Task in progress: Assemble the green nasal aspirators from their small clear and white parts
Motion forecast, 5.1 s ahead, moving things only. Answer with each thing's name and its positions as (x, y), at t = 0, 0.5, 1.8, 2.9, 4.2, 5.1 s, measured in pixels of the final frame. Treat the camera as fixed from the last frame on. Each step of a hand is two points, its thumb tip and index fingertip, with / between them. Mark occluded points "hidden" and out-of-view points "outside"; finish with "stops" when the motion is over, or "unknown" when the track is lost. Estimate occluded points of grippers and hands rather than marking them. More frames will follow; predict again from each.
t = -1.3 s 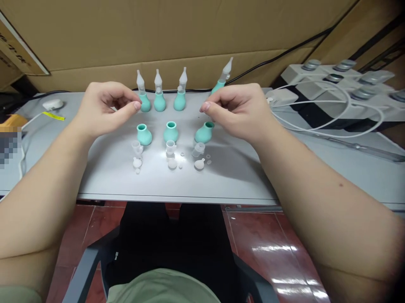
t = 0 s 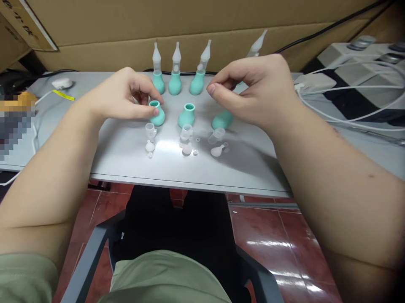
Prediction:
white tapered nozzle tip: (150, 146) (150, 146) (150, 129) (181, 90) (193, 100) (189, 103)
small translucent valve cap: (150, 156) (150, 156) hidden (197, 120) (203, 101) hidden
left hand: (161, 116)/(162, 109) (160, 118)/(162, 105) (153, 122)/(144, 126) (183, 78)/(163, 92) (193, 104)/(192, 95) (200, 106)/(192, 109)
right hand: (197, 94)/(208, 97) (196, 95)/(206, 99) (158, 141)/(161, 152) (175, 124)/(183, 120) (190, 103)/(197, 104) (168, 125)/(167, 103)

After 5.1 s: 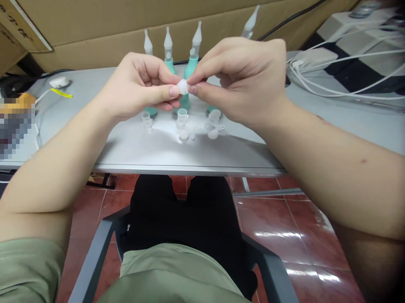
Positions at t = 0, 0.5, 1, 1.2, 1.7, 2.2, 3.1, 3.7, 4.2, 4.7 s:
white tapered nozzle tip: (182, 87) (183, 86) (183, 89) (184, 95) (186, 100) (188, 101) (165, 100) (153, 134) stops
small translucent valve cap: hidden hidden hidden hidden hidden hidden (192, 91) (197, 74) (199, 77) (197, 82)
left hand: (192, 85)/(185, 89) (187, 90)/(181, 87) (186, 98)/(181, 91) (182, 105)/(181, 97) (184, 108)/(183, 98) (192, 108)/(187, 97) (214, 41)/(205, 68) (158, 134)/(147, 133) (157, 130)/(154, 119) (151, 122)/(149, 117)
right hand: (163, 110)/(161, 89) (186, 86)/(189, 93) (181, 93)/(187, 88) (182, 102)/(184, 84) (182, 110)/(188, 91) (178, 104)/(192, 94) (181, 93)/(190, 85) (190, 75)/(199, 77) (192, 80)/(200, 81) (195, 79)/(196, 85)

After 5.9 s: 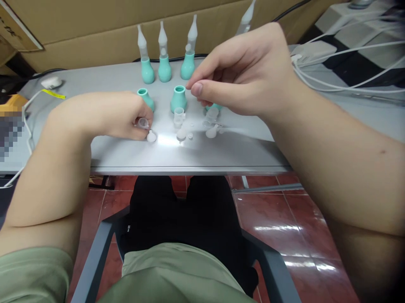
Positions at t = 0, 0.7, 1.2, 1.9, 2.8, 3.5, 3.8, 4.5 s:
clear plastic connector tube: hidden (162, 81) (169, 84) (175, 83) (175, 84) (176, 91) (174, 88) (177, 92)
small translucent valve cap: (189, 90) (184, 89) (180, 88) (187, 74) (183, 82) (183, 91) (181, 87) (183, 91)
right hand: (178, 99)/(185, 93) (177, 95)/(168, 95) (181, 90)/(178, 96) (176, 76)/(184, 77) (174, 89)/(187, 80) (170, 106)/(183, 88) (172, 106)/(183, 83) (173, 109)/(183, 79)

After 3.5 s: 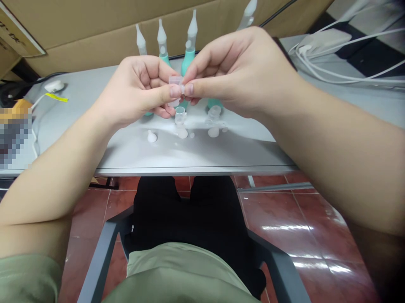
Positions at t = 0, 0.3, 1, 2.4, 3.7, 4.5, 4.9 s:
green aspirator bulb: (148, 114) (148, 114) (148, 114) (148, 114) (148, 114) (150, 78) (157, 79)
clear plastic connector tube: (176, 89) (174, 87) (176, 91) (180, 91) (194, 74) (194, 76) (203, 50)
small translucent valve cap: (183, 89) (181, 86) (183, 90) (185, 94) (201, 78) (201, 80) (211, 57)
left hand: (186, 102)/(181, 86) (185, 98)/(179, 83) (193, 102)/(182, 87) (194, 113)/(190, 90) (158, 110)/(157, 89) (160, 93)/(158, 75) (179, 85)/(181, 83)
right hand: (170, 106)/(184, 86) (172, 106)/(183, 81) (173, 109)/(183, 77) (172, 109)/(180, 93) (180, 80)/(193, 61) (183, 85)/(190, 66) (182, 57)/(201, 40)

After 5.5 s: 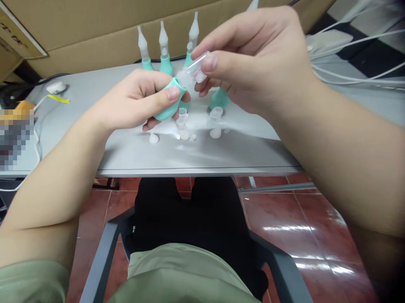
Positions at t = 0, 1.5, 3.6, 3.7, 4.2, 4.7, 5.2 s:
green aspirator bulb: (168, 100) (164, 103) hidden (164, 94) (154, 90) (156, 93) (156, 98)
clear plastic connector tube: (193, 72) (188, 90) (185, 85) (186, 85) (175, 82) (174, 76) (175, 68)
white tapered nozzle tip: (154, 138) (154, 138) (154, 138) (154, 138) (154, 138) (166, 114) (181, 82)
small translucent valve cap: (200, 77) hidden hidden hidden (179, 86) (177, 81) (178, 79)
left hand: (200, 101)/(175, 116) (189, 112)/(164, 116) unknown
right hand: (181, 83)/(196, 59) (184, 99)/(187, 89) (174, 97)/(179, 85) (175, 100)/(180, 86) (178, 97)/(165, 78) unknown

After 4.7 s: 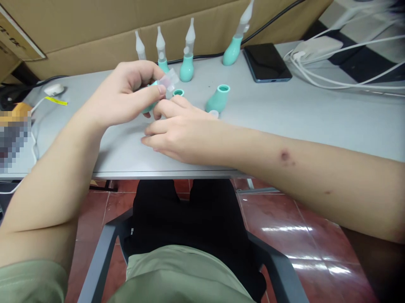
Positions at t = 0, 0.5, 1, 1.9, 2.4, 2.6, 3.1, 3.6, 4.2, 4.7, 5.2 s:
green aspirator bulb: (151, 98) (150, 104) (155, 106) (153, 109) (152, 113) (151, 114) (149, 115) (148, 114) (152, 117) (153, 114) (149, 117)
clear plastic connector tube: (168, 82) (169, 76) (175, 83) (173, 85) (173, 93) (174, 96) (172, 96) (171, 92) (175, 97) (175, 88) (158, 93)
white tapered nozzle tip: (160, 119) (174, 89) (190, 67) (186, 74) (186, 85) (185, 90) (182, 91) (184, 85) (187, 91) (191, 77) (166, 75)
small translucent valve cap: (171, 88) (172, 86) (173, 84) (172, 84) (172, 92) (172, 95) (171, 95) (170, 91) (173, 95) (174, 86) (156, 92)
left hand: (166, 91)/(167, 94) (170, 83)/(170, 90) (172, 88)/(176, 90) (179, 95)/(180, 98) (182, 106)/(181, 102) (184, 106)/(175, 107) (178, 103)/(174, 101) (175, 100)/(175, 103) (183, 109)/(174, 112) (189, 93)/(179, 101) (166, 110)/(169, 82)

